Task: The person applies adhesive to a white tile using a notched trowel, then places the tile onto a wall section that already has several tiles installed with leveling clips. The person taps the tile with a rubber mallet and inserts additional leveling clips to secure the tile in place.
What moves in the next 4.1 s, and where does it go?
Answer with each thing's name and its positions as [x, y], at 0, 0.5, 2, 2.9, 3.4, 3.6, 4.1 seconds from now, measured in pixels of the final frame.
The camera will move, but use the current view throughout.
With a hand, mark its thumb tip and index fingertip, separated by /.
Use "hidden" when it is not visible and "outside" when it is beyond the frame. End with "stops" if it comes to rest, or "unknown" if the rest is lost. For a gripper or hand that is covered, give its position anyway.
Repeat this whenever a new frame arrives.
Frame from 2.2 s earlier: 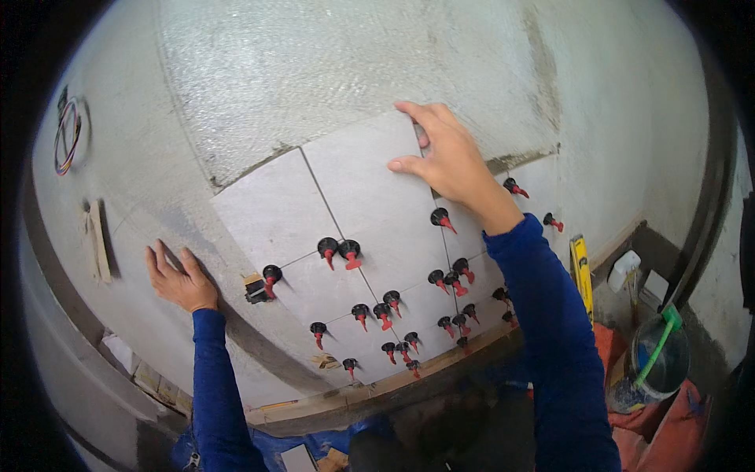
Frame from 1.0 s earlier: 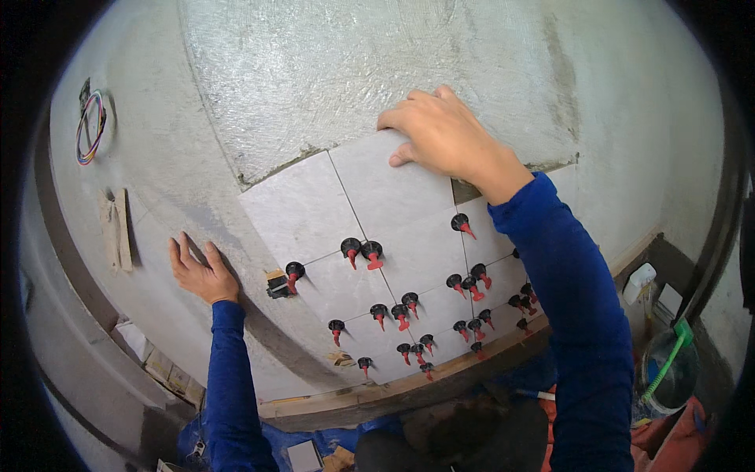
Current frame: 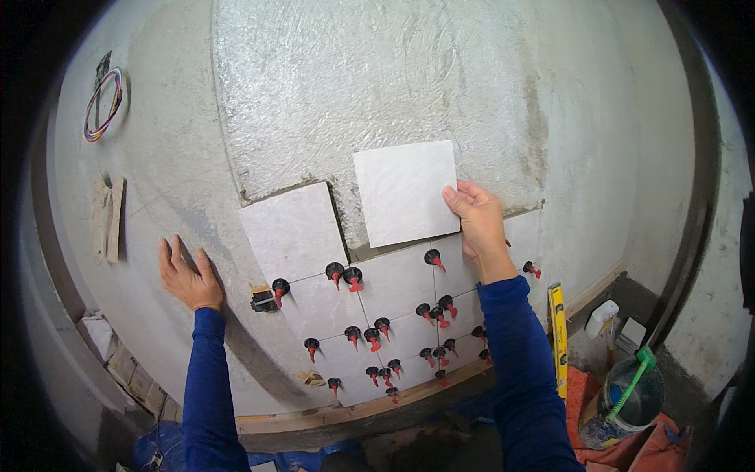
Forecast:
white square tile: [407, 194] [391, 204] [387, 212] stops
right hand: [443, 190]/[446, 183] [425, 198]/[429, 190] [420, 209]/[421, 208] [421, 202]/[423, 200] stops

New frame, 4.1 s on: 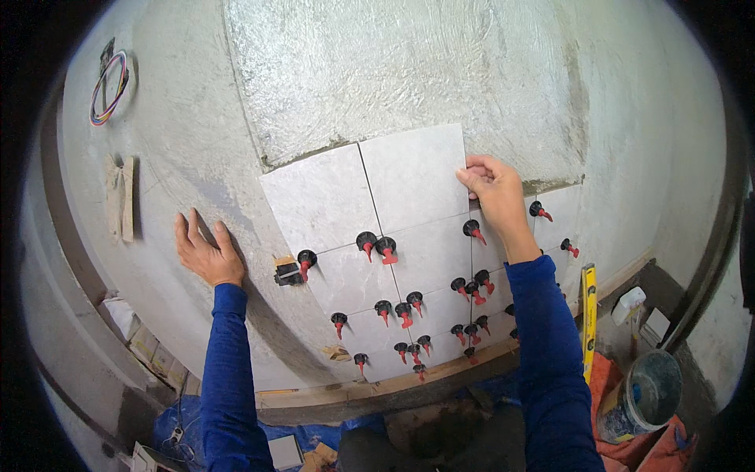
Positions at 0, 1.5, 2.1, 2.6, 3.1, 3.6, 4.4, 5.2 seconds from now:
white square tile: [416, 177] [411, 177] [426, 172] [451, 383] [434, 408] [427, 417] [442, 422] [477, 410]
green rubber mallet: [658, 395] [658, 395] [658, 395] [658, 395] [653, 407] [650, 415] [681, 389] hidden
left hand: [218, 222]/[190, 211] [217, 224]/[188, 213] [210, 222]/[185, 210] [422, 383]/[408, 358] [414, 414]/[407, 406] [410, 421]/[402, 414] [416, 426]/[407, 421] [448, 418]/[438, 413]
right hand: [459, 172]/[462, 166] [453, 178]/[459, 168] [475, 172]/[477, 163] [583, 341]/[586, 331] [638, 406]/[638, 406] [627, 459]/[642, 448] [658, 428]/[649, 439] unknown

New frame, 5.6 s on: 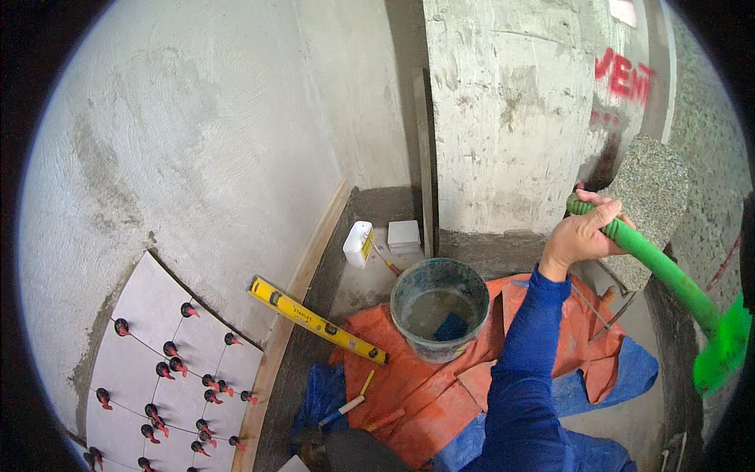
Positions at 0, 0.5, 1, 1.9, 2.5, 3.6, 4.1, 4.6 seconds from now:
white square tile: [294, 466] outside outside outside outside outside outside hidden
green rubber mallet: [663, 269] [518, 281] [482, 397] [454, 439] stops
trowel with blue and white handle: [330, 418] [330, 418] [330, 418] [330, 418] [330, 418] [330, 419] outside outside
right hand: [596, 197]/[594, 201] [501, 326]/[511, 323] [469, 412]/[470, 413] [319, 419]/[321, 414] [386, 410]/[387, 401] [348, 412]/[339, 403] outside [364, 449]/[357, 438]

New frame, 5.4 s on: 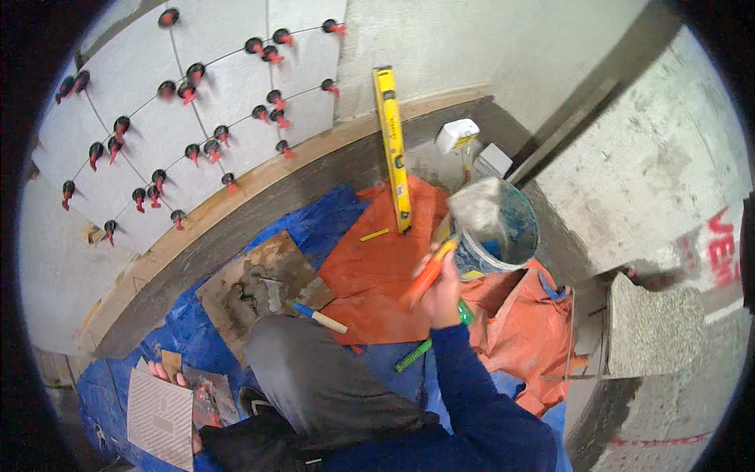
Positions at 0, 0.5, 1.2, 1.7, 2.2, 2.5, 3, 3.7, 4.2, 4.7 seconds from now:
white square tile: [160, 419] [169, 424] [175, 429] [177, 429] [179, 429] [179, 429] [177, 427] [176, 427] [177, 433] [177, 420]
trowel with blue and white handle: [300, 308] [300, 308] [294, 281] [320, 287] [319, 318] [302, 298] [296, 299] [291, 281] [305, 291] [271, 312]
trowel with orange handle: [448, 245] [470, 210] hidden hidden hidden hidden hidden hidden hidden hidden
left hand: [146, 389]/[145, 365] [144, 401]/[145, 365] [152, 421]/[151, 382] unknown
right hand: [452, 255]/[437, 252] [398, 269]/[396, 262] [316, 287]/[312, 272] [335, 303]/[330, 290] [335, 305]/[328, 293] [328, 301]/[321, 289] [321, 303]/[307, 284] [320, 281]/[300, 267] [321, 296]/[318, 290] [285, 308]/[287, 316]

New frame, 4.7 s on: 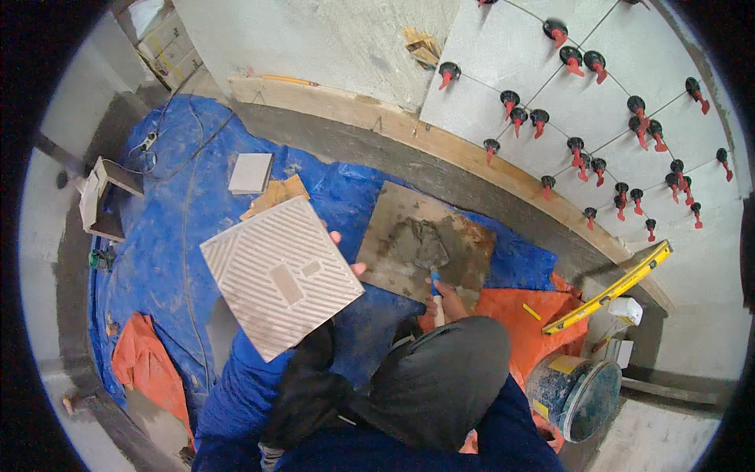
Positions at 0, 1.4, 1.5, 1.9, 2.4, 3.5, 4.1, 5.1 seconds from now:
white square tile: [282, 277] [294, 271] [300, 271] [326, 263] [374, 256] [349, 269] [356, 275] [342, 251]
trowel with blue and white handle: [434, 278] [435, 273] [438, 272] [481, 276] [509, 272] [460, 288] [463, 291] [525, 302]
left hand: [254, 246]/[306, 215] [239, 248]/[308, 213] [248, 244]/[317, 213] [243, 228]/[311, 203] [293, 206]/[369, 202] [264, 216]/[348, 206] [282, 221]/[354, 220] [258, 213]/[336, 195]
right hand: [437, 282]/[426, 286] [437, 283]/[434, 283] [442, 280]/[436, 285] [489, 287]/[479, 284] [511, 327]/[515, 287] [471, 341]/[479, 302] [462, 313]/[466, 289] [545, 329]/[539, 316]

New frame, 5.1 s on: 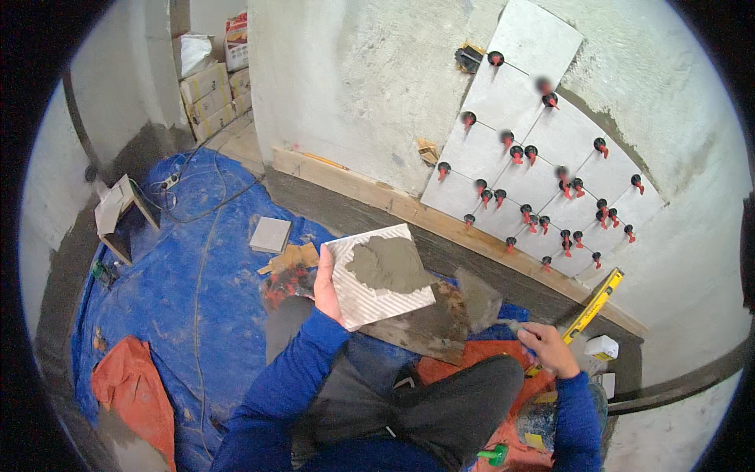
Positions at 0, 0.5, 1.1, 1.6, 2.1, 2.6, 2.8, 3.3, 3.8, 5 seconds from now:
white square tile: [379, 276] [386, 266] [380, 266] [375, 267] [362, 210] [353, 229] [349, 235] [354, 239] [358, 246] [421, 316]
trowel with blue and white handle: [501, 320] [445, 330] [482, 306] [452, 315] [467, 329] [412, 351] [409, 344] [437, 317] [409, 338] [485, 323]
right hand: [519, 335]/[514, 331] [463, 343]/[448, 329] [507, 327]/[498, 305] [474, 328]/[467, 310] [465, 338]/[466, 331] [404, 355]/[409, 360] [403, 347]/[407, 350] [430, 324]/[435, 316] [401, 345]/[406, 349] [482, 341]/[484, 326]

